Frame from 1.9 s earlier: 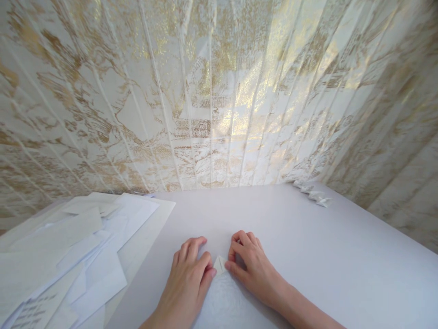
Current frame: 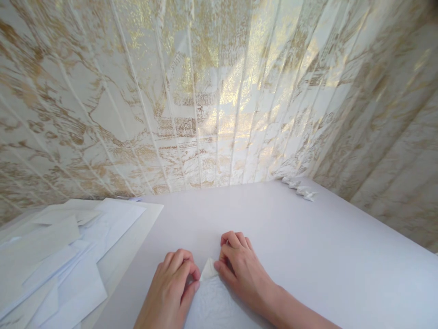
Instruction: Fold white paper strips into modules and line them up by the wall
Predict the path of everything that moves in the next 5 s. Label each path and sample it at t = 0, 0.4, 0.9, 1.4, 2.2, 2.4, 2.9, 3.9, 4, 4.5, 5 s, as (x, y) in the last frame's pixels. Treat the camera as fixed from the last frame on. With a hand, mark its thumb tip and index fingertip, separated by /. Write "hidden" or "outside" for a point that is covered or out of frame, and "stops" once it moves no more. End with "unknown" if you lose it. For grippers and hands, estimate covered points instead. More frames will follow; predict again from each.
small folded white paper module: (209, 271) (208, 272) (211, 272) (217, 268) (207, 265) (207, 260) (206, 263) (210, 281) (207, 272) (201, 264) (205, 269)
left hand: (191, 280)/(196, 286) (189, 283)/(195, 290) (195, 296)/(208, 267) unknown
right hand: (219, 264)/(222, 271) (221, 264)/(222, 271) (220, 266)/(221, 271) (233, 264)/(219, 263) (214, 267)/(206, 273) (219, 261)/(207, 263) (217, 262)/(198, 267) (205, 264)/(213, 274) (209, 263)/(209, 267) (208, 265)/(207, 268) (220, 270)/(207, 276)

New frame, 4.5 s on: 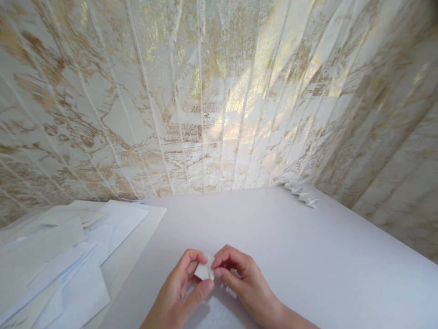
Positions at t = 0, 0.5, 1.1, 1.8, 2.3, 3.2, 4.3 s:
small folded white paper module: (205, 269) (209, 274) (210, 278) (213, 284) stops
left hand: (209, 273)/(205, 268) (201, 287)/(209, 280) (199, 274)/(200, 283) (205, 275)/(207, 285) (204, 272)/(204, 282) (204, 269)/(206, 277) (203, 276)/(216, 271)
right hand: (213, 269)/(212, 273) (223, 276)/(211, 281) (217, 271)/(214, 279) (215, 273)/(215, 277) (218, 269)/(216, 276) (219, 269)/(214, 269) (223, 264)/(212, 258)

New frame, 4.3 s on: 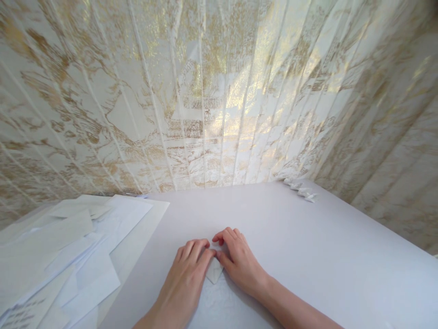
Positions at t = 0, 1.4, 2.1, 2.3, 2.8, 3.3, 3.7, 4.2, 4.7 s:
small folded white paper module: (214, 270) (210, 264) (210, 259) (210, 259) (210, 258) (208, 258) (206, 259) (205, 261) (211, 259)
left hand: (205, 263)/(217, 259) (203, 267)/(206, 270) (205, 256)/(201, 263) (203, 257)/(201, 262) (202, 256)/(203, 260) (202, 257)/(202, 262) (199, 257)/(201, 262) (199, 258)/(203, 261) (204, 260)/(206, 262)
right hand: (223, 254)/(213, 247) (224, 265)/(216, 270) (219, 258)/(221, 263) (219, 257)/(221, 262) (221, 257)/(216, 256) (214, 257)/(213, 254) (213, 258)/(212, 255) (212, 261)/(211, 254) (220, 262)/(214, 256)

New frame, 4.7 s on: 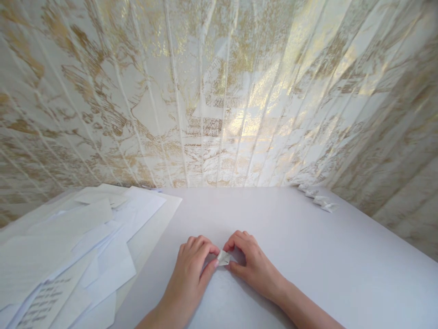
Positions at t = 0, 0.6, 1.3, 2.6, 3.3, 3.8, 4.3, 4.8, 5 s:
small folded white paper module: (223, 259) (222, 261) (223, 244) (223, 254) (216, 253) (217, 256) (218, 259) stops
left hand: (217, 259)/(218, 261) (215, 255)/(215, 262) (211, 242)/(211, 247) (220, 253)/(219, 266) (217, 262)/(214, 240) (202, 256)/(210, 251) (202, 253)/(209, 251) (210, 245)/(211, 252) (202, 240)/(207, 247)
right hand: (231, 263)/(226, 256) (226, 256)/(226, 261) (233, 237)/(235, 244) (222, 254)/(229, 262) (230, 248)/(223, 249) (221, 263)/(218, 256) (232, 256)/(220, 250) (224, 252)/(221, 250) (228, 249)/(224, 245)

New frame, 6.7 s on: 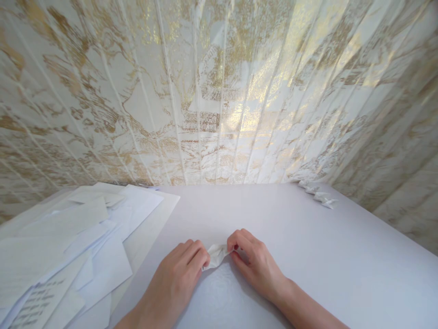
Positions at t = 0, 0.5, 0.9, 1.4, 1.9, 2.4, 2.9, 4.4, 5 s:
small folded white paper module: (216, 255) (215, 248) (234, 276) outside outside (220, 299) (227, 296) (216, 298) (220, 278)
left hand: (197, 260)/(203, 273) (201, 258)/(209, 250) (215, 262)/(214, 244) (214, 289)/(224, 269) outside/(237, 327) (221, 270)/(219, 275) (218, 272)/(220, 272) (222, 266)/(221, 277) (221, 255)/(227, 258)
right hand: (240, 254)/(231, 256) (230, 253)/(229, 255) (223, 274)/(229, 281) (235, 243)/(234, 239) (232, 266)/(226, 267) (231, 279)/(224, 287) (224, 267)/(223, 280) (225, 265)/(219, 266) (232, 260)/(230, 270)

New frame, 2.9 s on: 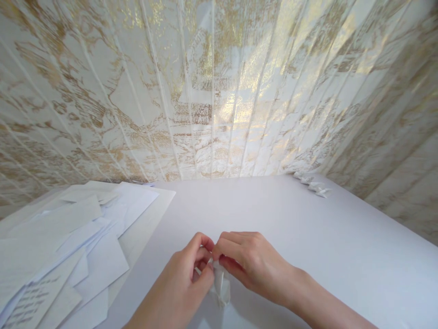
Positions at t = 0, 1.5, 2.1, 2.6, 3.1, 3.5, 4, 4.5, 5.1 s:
small folded white paper module: (222, 283) (211, 286) (215, 267) (216, 256) (212, 253) (212, 257) (212, 253) (217, 252) (259, 209)
left hand: (213, 262)/(215, 261) (218, 256)/(217, 266) (216, 246)/(222, 248) (215, 258)/(221, 252) (206, 253)/(215, 240) (211, 260)/(217, 245) (214, 256)/(216, 241) (209, 257)/(210, 244) (201, 236)/(203, 240)
right hand: (219, 257)/(218, 269) (220, 254)/(214, 256) (227, 250)/(225, 260) (231, 247)/(226, 253) (228, 250)/(215, 250) (226, 247)/(216, 246) (226, 245)/(217, 246) (235, 239)/(225, 232) (266, 208)/(262, 211)

